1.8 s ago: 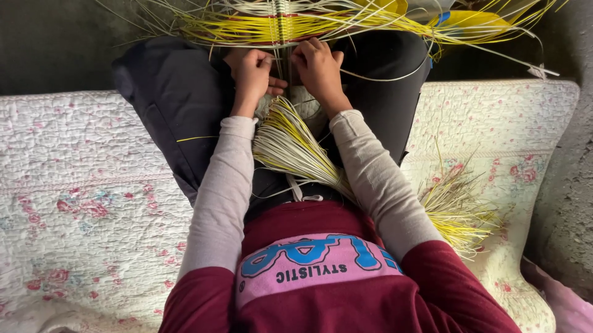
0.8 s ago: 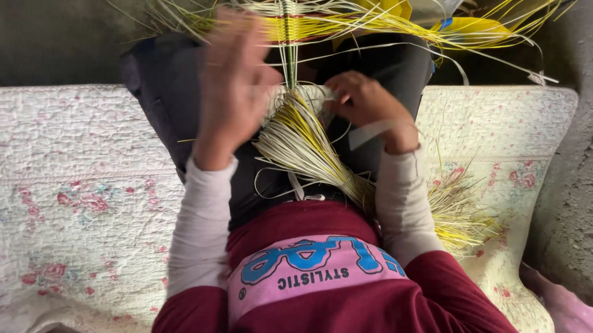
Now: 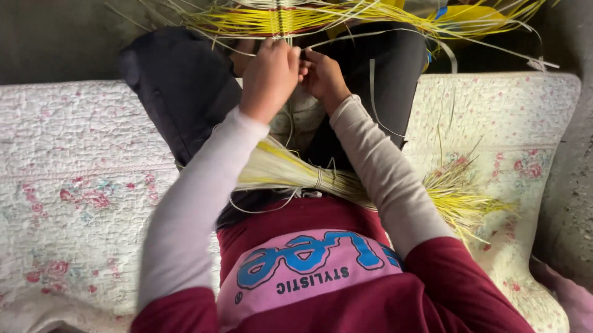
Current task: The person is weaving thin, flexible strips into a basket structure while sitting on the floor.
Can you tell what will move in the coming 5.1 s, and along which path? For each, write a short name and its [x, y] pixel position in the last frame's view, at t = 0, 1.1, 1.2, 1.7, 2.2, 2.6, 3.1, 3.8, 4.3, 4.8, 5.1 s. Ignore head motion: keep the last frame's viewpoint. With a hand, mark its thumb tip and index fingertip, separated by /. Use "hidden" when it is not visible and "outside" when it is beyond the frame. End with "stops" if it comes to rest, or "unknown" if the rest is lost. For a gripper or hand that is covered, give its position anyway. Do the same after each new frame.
bundle of yellow and white strips: [324, 179] [324, 179] [324, 179] [324, 179] [324, 179] [324, 179] [324, 179] [324, 179] [308, 168] [317, 167] [322, 167]
thin white strip: [320, 43] [289, 56] [285, 57] [284, 57] [280, 51] [282, 51] [280, 51] [281, 44] hidden hidden hidden
left hand: [295, 51]/[287, 58] [266, 60]/[264, 46] [271, 62]/[274, 50] [269, 57]/[269, 56] [237, 51]/[239, 53] [266, 52]/[269, 53] [259, 49]/[261, 50] [259, 50]/[268, 49] [224, 51]/[231, 38] [248, 143]/[254, 141] [260, 148]/[263, 144]
right hand: [310, 50]/[301, 57] [298, 57]/[299, 45] [295, 60]/[294, 53] [299, 55]/[300, 57] [309, 46]/[305, 49] [302, 48]/[300, 51] [301, 49]/[299, 51] [296, 45]/[295, 50] [295, 198]/[284, 129] [317, 189]/[308, 121] [324, 188]/[319, 119]

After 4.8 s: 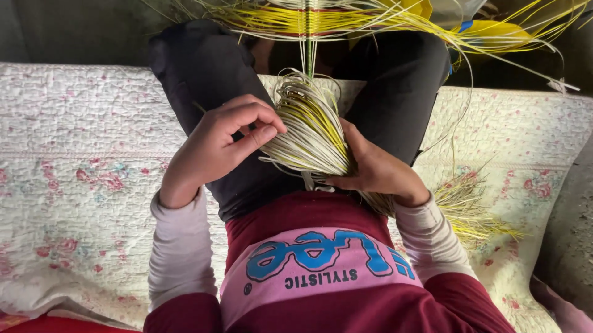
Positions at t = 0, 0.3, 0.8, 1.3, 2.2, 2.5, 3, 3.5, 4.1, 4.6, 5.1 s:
bundle of yellow and white strips: [341, 162] [345, 163] [347, 163] [346, 164] [354, 170] stops
thin white strip: hidden hidden [302, 136] [286, 118] [317, 90] [310, 94] [246, 59] [282, 40] [294, 58] [326, 58] [307, 55]
left hand: [276, 133]/[282, 131] [287, 139]/[290, 135] [296, 128]/[294, 128] [270, 108]/[269, 91] [308, 109]/[313, 90] [294, 106]/[308, 80] [86, 58]/[91, 58] [244, 66]/[247, 55] [261, 65]/[264, 58] [299, 94]/[306, 82] [286, 81]/[287, 72]
right hand: [333, 186]/[330, 118] [341, 186]/[343, 116] [342, 187]/[343, 121] [339, 184]/[338, 122] [327, 109]/[323, 69] [318, 106]/[315, 93] [398, 74]/[401, 65] [374, 90]/[370, 44] [325, 62]/[332, 61] [345, 41]/[342, 39] [380, 53]/outside

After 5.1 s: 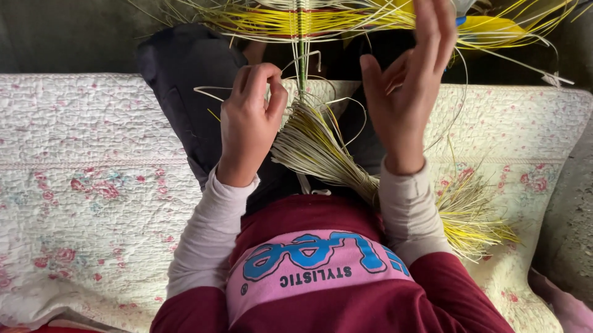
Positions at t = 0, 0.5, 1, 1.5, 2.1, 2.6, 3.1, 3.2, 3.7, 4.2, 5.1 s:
thin white strip: [295, 60] [281, 79] [272, 72] [282, 90] [315, 74] [309, 42] [316, 48] [316, 47] [372, 62] stops
left hand: [275, 86]/[275, 78] [274, 90]/[274, 77] [240, 102]/[244, 92] [276, 101]/[277, 92] [262, 115]/[264, 117] [294, 62]/[291, 59] [288, 58]/[286, 62] [288, 56]/[289, 59] [293, 55]/[295, 58] [293, 59]/[295, 60] [288, 53]/[288, 57]
right hand: [367, 56]/outside [290, 81]/[288, 76] [402, 26]/outside [301, 86]/[292, 59] [405, 12]/[415, 8] [333, 48]/[336, 6] [320, 51]/[329, 51] [323, 47]/[334, 51] [317, 54]/[326, 55] [319, 56]/[322, 54] [314, 55]/[319, 53]

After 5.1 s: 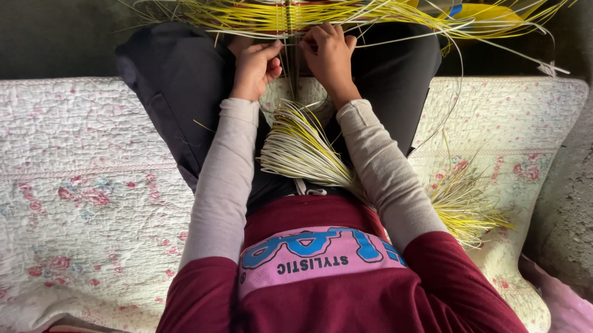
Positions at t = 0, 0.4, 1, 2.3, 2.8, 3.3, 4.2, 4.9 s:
thin white strip: [363, 46] [364, 46] [360, 49] [292, 44] [288, 45] [234, 42] [280, 42] [281, 43]
left hand: [276, 42]/[277, 47] [283, 39]/[281, 48] [280, 40]/[276, 47] [269, 43]/[272, 45] [269, 40]/[274, 46] [261, 41]/[264, 43] [258, 39]/[261, 40] [252, 39]/[263, 46]

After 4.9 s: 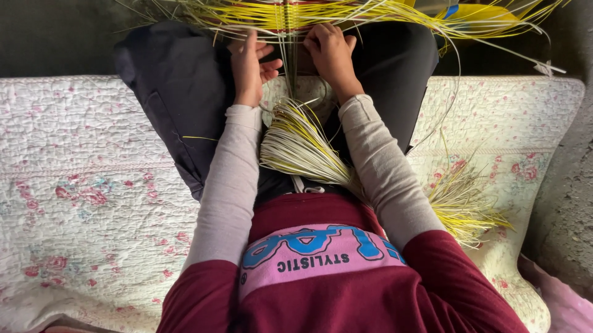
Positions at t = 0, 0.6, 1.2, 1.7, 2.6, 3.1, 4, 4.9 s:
thin white strip: hidden hidden hidden hidden hidden hidden [274, 135] [158, 96]
left hand: [251, 36]/[262, 43] [252, 40]/[255, 39] [259, 45]/[265, 44] [267, 47]/[270, 47] [264, 50]/[259, 36] [268, 141]/[269, 140] [273, 132]/[269, 133] [64, 73]/[54, 63]
right hand: [308, 41]/[311, 42] [306, 42]/[311, 41] [312, 40]/[323, 19] [305, 54]/[293, 48] [316, 57]/[317, 46] [319, 114]/[312, 105] [320, 117]/[316, 110] [268, 149]/[258, 118]

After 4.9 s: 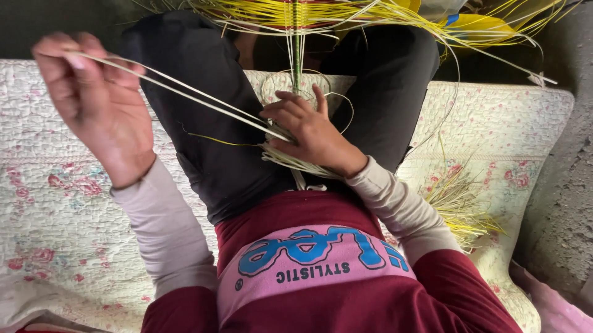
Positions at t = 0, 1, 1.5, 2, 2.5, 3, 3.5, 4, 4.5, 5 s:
thin white strip: [171, 85] [180, 51] [174, 53] [235, 66] [188, 49] [342, 54] [336, 53] [350, 34] [360, 39] [358, 37]
left hand: [81, 56]/[72, 46] [190, 53]/[210, 56] [9, 20]/outside [278, 91]/[280, 93] outside [315, 83]/[315, 79] [303, 78]/[304, 77] [293, 52]/[291, 56] [286, 50]/[291, 54] [287, 53]/[290, 57]
right hand: [273, 145]/[265, 114] [275, 121]/[273, 130] [275, 122]/[277, 137] [288, 113]/[282, 125] [272, 132]/[276, 142] [322, 72]/[313, 59] [310, 72]/[310, 60] [312, 57]/[314, 51] [312, 54]/[315, 53] [314, 55]/[318, 50]

